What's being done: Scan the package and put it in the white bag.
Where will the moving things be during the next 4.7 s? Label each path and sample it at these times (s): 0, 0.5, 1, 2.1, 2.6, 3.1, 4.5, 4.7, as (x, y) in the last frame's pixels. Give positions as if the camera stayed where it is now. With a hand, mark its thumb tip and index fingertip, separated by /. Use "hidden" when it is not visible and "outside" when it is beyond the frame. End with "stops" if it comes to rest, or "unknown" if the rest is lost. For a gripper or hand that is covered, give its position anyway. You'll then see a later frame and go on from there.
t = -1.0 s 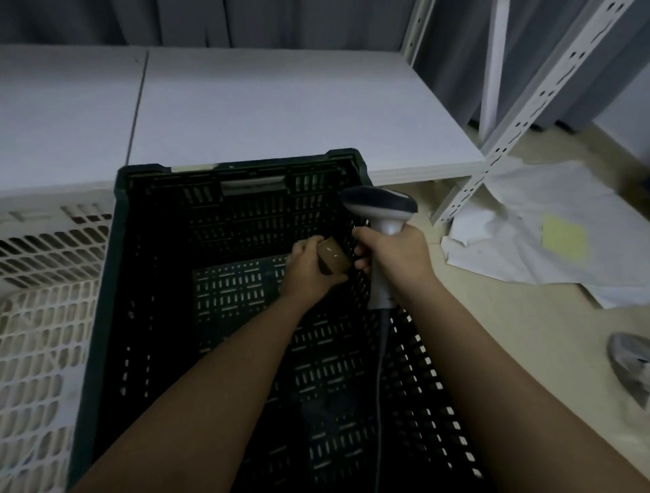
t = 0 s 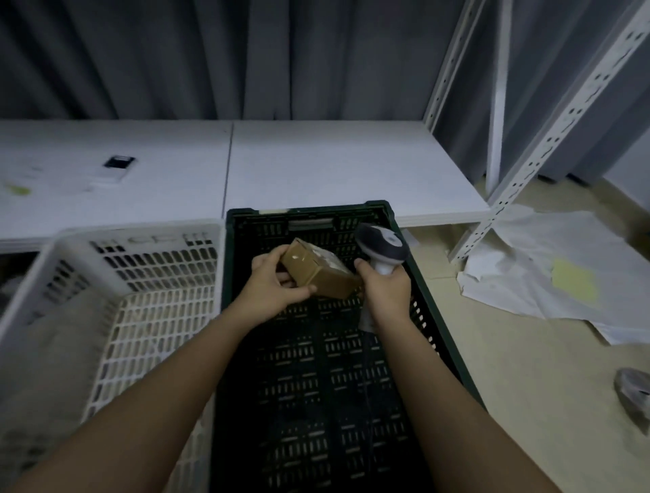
small cardboard package with white labels: (320, 269) (207, 313) (157, 324) (127, 329) (171, 352) (162, 326) (55, 302) outside
gray and black barcode scanner: (379, 264) (334, 294) (320, 310) (247, 344) (281, 331) (285, 358) (228, 351) (132, 387)
left hand: (314, 287)/(298, 246) (170, 400)/(148, 280) (123, 355)/(88, 301) (123, 323)/(53, 304) (115, 327)/(128, 325) (130, 343)/(110, 308) (8, 338)/outside outside
right hand: (358, 259)/(368, 261) (274, 307)/(304, 293) (265, 310)/(303, 293) (171, 360)/(198, 321) (214, 352)/(236, 322) (245, 359)/(257, 362) (166, 363)/(194, 363) (40, 398)/(75, 406)

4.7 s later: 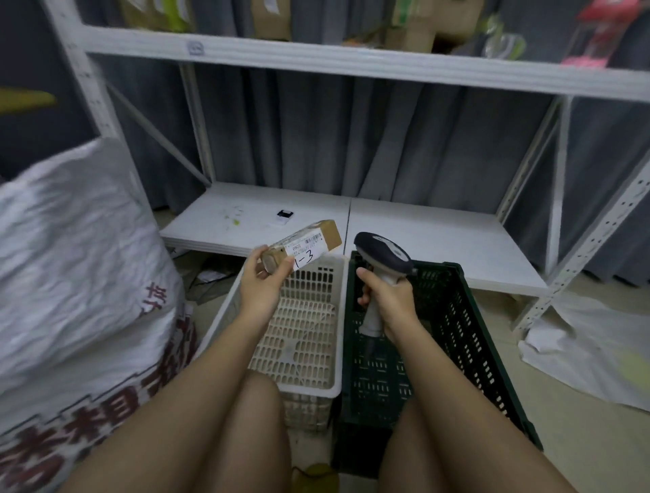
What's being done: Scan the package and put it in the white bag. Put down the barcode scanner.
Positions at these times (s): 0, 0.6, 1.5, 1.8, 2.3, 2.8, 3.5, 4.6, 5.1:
small cardboard package with white labels: (302, 246) outside outside outside outside hidden hidden hidden hidden
gray and black barcode scanner: (382, 274) (129, 175) (86, 183) (111, 185) (112, 205) (36, 143) outside hidden hidden
white woven bag with red lettering: (86, 315) (86, 315) (86, 315) (64, 347) (15, 370) outside hidden hidden hidden
left hand: (291, 257)/(272, 245) outside outside outside outside outside outside unknown
right hand: (358, 272)/(365, 277) (73, 163)/(97, 173) (50, 204)/(91, 180) (65, 202)/(103, 187) (54, 211)/(104, 196) outside/(34, 138) outside unknown

